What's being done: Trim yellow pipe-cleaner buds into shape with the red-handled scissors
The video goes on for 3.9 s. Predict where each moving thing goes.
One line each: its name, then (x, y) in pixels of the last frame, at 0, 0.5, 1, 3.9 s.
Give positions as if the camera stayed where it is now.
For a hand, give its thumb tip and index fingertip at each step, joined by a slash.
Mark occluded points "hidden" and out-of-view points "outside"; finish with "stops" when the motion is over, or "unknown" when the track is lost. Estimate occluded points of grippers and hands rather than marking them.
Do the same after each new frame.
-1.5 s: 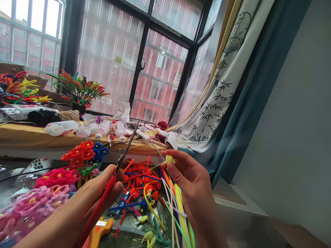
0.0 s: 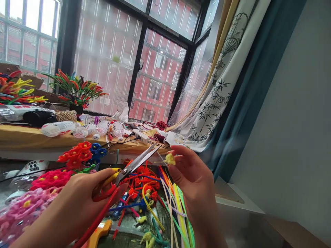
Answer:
yellow pipe-cleaner bud: (170, 159) (158, 162) (140, 175) (174, 160)
left hand: (122, 185)/(114, 190) (121, 181)/(105, 193) unknown
right hand: (166, 163)/(171, 149) (156, 167)/(150, 159) (130, 184)/(131, 167) (173, 163)/(176, 153)

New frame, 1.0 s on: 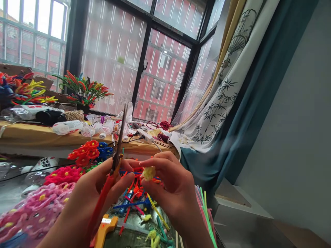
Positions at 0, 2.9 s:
yellow pipe-cleaner bud: (148, 173) (181, 159)
right hand: (138, 182)/(139, 165) (180, 162)/(182, 153)

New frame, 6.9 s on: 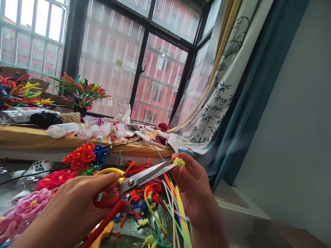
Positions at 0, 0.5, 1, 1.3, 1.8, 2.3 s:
red-handled scissors: hidden (125, 184) (124, 185) (118, 176) (118, 183) (118, 187)
yellow pipe-cleaner bud: (179, 163) (178, 162) (179, 163) (178, 163) (175, 165) (176, 169)
right hand: (178, 166)/(181, 156) (177, 165)/(180, 155) (178, 168)/(179, 157) (179, 166)/(179, 157) (171, 172)/(171, 159) (173, 176)/(174, 163)

